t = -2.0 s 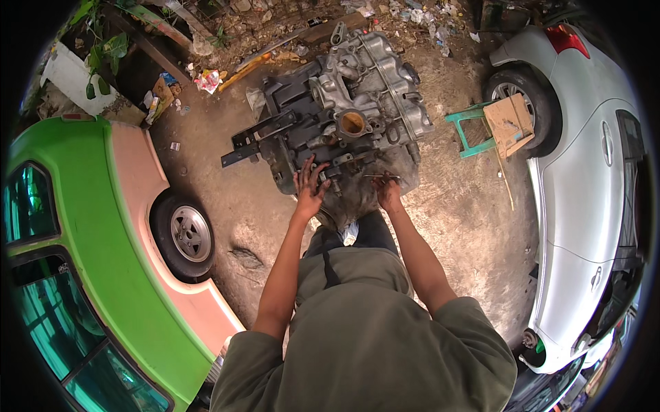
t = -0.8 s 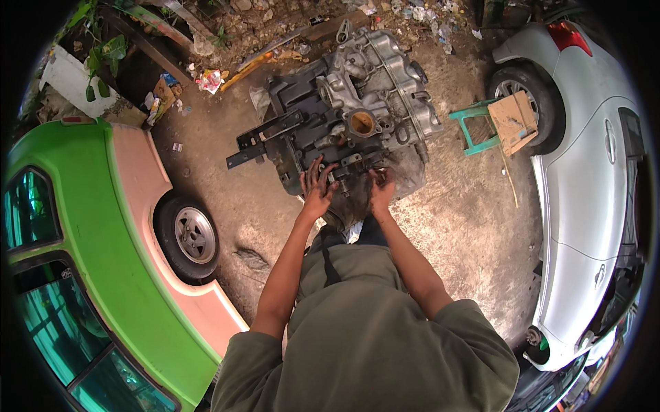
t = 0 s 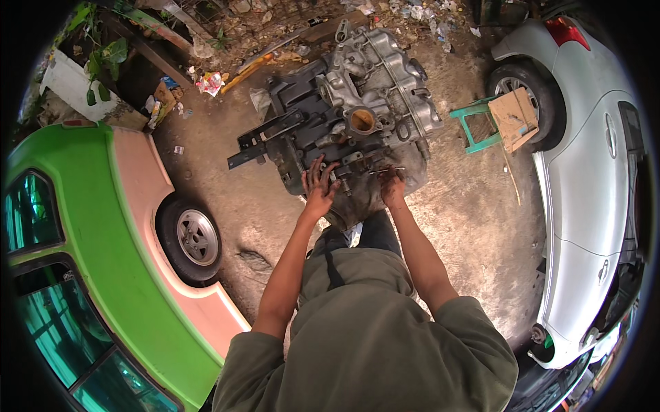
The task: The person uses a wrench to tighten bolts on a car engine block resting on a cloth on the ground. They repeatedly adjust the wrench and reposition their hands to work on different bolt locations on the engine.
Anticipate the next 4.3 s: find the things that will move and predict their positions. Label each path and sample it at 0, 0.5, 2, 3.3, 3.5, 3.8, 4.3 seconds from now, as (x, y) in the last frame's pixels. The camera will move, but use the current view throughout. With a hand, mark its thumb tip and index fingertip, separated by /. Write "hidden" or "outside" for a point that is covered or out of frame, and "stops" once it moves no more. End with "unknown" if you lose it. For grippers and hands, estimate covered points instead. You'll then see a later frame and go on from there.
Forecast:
small silver combination wrench: (386, 171) (386, 167) (364, 182) (365, 177) (368, 179) (385, 182) (383, 174)
right hand: (392, 165)/(388, 166) (391, 164)/(387, 162) (372, 188)/(371, 175) (358, 191)/(365, 188) (364, 187)/(370, 183) (391, 185)/(388, 181) (392, 180)/(388, 173)

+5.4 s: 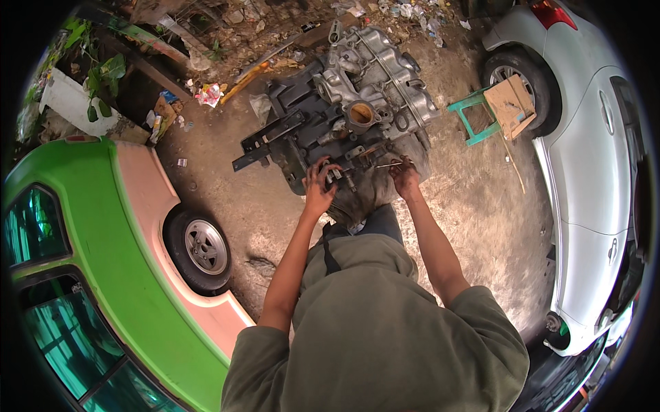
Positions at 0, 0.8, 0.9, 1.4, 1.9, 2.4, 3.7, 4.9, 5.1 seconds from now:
small silver combination wrench: (389, 165) (388, 161) (388, 160) (368, 179) (400, 168) (390, 163) (383, 173) (384, 167) (392, 162)
right hand: (407, 156)/(400, 156) (398, 152)/(392, 154) (397, 153)/(392, 154) (366, 181)/(367, 175) (399, 167)/(400, 165) (401, 166)/(400, 157) (384, 167)/(393, 155) (393, 167)/(389, 159) (396, 169)/(397, 158)

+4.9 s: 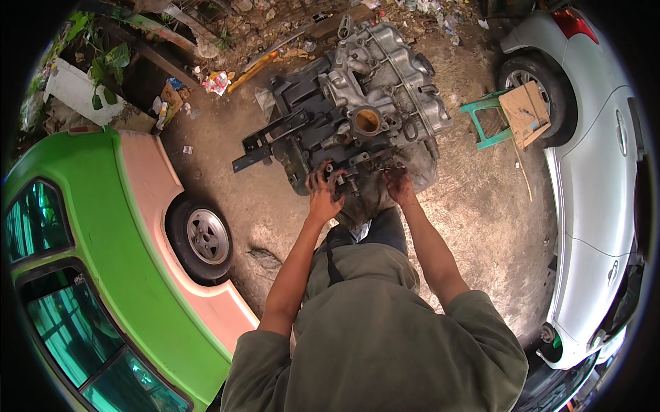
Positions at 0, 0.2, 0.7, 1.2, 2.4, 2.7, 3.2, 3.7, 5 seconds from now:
small silver combination wrench: (390, 169) (399, 166) (371, 185) (397, 170) (363, 189) (380, 187) (400, 167) (391, 169) (392, 164)
right hand: (400, 170)/(396, 161) (402, 173)/(404, 161) (372, 187)/(370, 180) (405, 170)/(400, 164) (371, 186)/(368, 181) (377, 187)/(376, 182) (403, 170)/(402, 163) (398, 169)/(393, 165) (403, 170)/(394, 160)

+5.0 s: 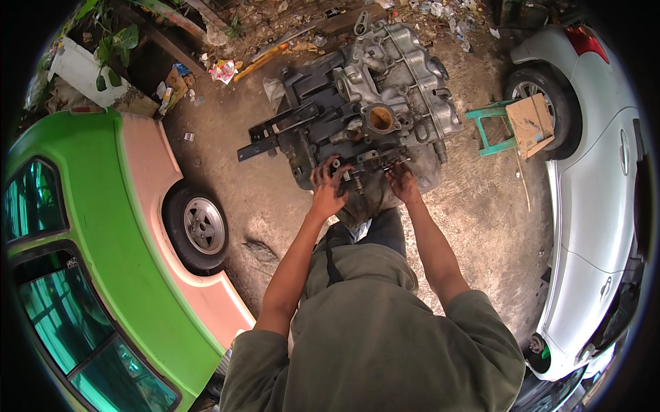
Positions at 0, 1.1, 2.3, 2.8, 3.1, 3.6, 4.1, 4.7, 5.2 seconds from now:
small silver combination wrench: (397, 164) (406, 175) (398, 165) (401, 162) (388, 171) (397, 174) (393, 175) (434, 202) (487, 218)
long dark bolt: hidden hidden hidden hidden hidden hidden hidden (424, 195) (474, 210)
left hand: (346, 193)/(350, 168) (345, 191)/(350, 167) (345, 193)/(351, 167) (345, 193)/(351, 168) (344, 193)/(351, 167) (346, 191)/(350, 168) (347, 189)/(350, 166) (414, 202)/(423, 190) (470, 212)/(471, 208)
right hand: (407, 171)/(399, 160) (395, 177)/(401, 170) (407, 170)/(401, 161) (404, 173)/(406, 159) (378, 176)/(384, 171) (388, 176)/(388, 175) (383, 173)/(383, 174) (426, 205)/(424, 204) (483, 216)/(477, 217)

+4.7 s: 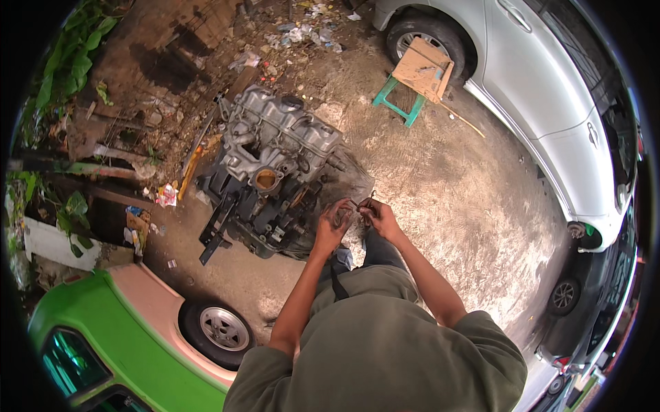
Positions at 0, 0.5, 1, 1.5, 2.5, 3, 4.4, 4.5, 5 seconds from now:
small silver combination wrench: (368, 203) (422, 181) (454, 149) (462, 102) (440, 85) (441, 91) (436, 120) (433, 128) (421, 184)
long dark bolt: (353, 204) (404, 184) (438, 149) (433, 84) (416, 73) (416, 76) hidden hidden hidden
slim silver spanner: hidden hidden hidden hidden (423, 75) (421, 78) (425, 124) (421, 133) (404, 189)
left hand: (347, 216)/(347, 202) (401, 188)/(399, 185) (437, 152)/(436, 149) (429, 86)/(429, 83) (414, 74)/(414, 73) (412, 77)/(413, 74) (416, 133)/(414, 129) (411, 142)/(408, 139) (394, 197)/(391, 195)
right hand: (362, 210)/(361, 211) (416, 182)/(413, 187) (450, 146)/(443, 152) (463, 97)/(453, 99) (440, 80)/(434, 83) (443, 86)/(438, 89) (439, 114)/(440, 114) (435, 124)/(435, 124) (419, 182)/(417, 185)

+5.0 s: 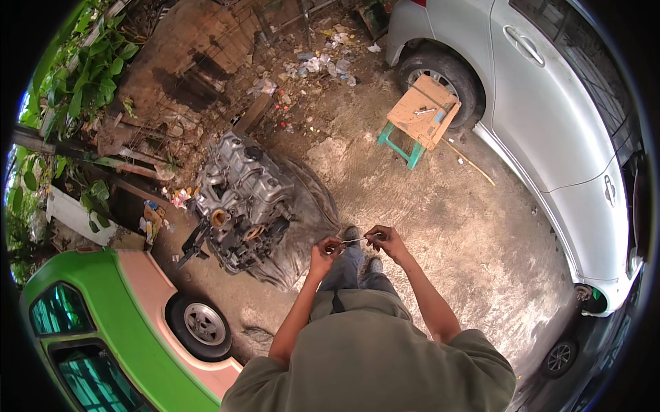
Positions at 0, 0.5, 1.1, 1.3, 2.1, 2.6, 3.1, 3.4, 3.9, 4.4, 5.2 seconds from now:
small silver combination wrench: (371, 239) (312, 252) (286, 270) (288, 268) (283, 272) (270, 275) (260, 265) (262, 260) (266, 261) (255, 264) (265, 270)
slim silver spanner: (353, 241) (300, 249) hidden hidden hidden hidden hidden hidden hidden hidden hidden
left hand: (342, 247)/(341, 244) (296, 253)/(297, 247) (238, 257)/(240, 252) (242, 251)/(243, 247) (240, 254)/(244, 247) (239, 254)/(248, 247) (235, 259)/(249, 250) (235, 260)/(248, 250) (231, 264)/(244, 253) (220, 255)/(233, 247) (217, 257)/(232, 250)
right hand: (368, 237)/(368, 239) (315, 254)/(316, 255) (286, 267)/(288, 266) (287, 267)/(289, 263) (283, 268)/(285, 267) (266, 266)/(268, 263) (260, 266)/(263, 257) (260, 261)/(257, 257) (258, 261)/(272, 261) (251, 260)/(263, 259) (255, 264)/(260, 269)

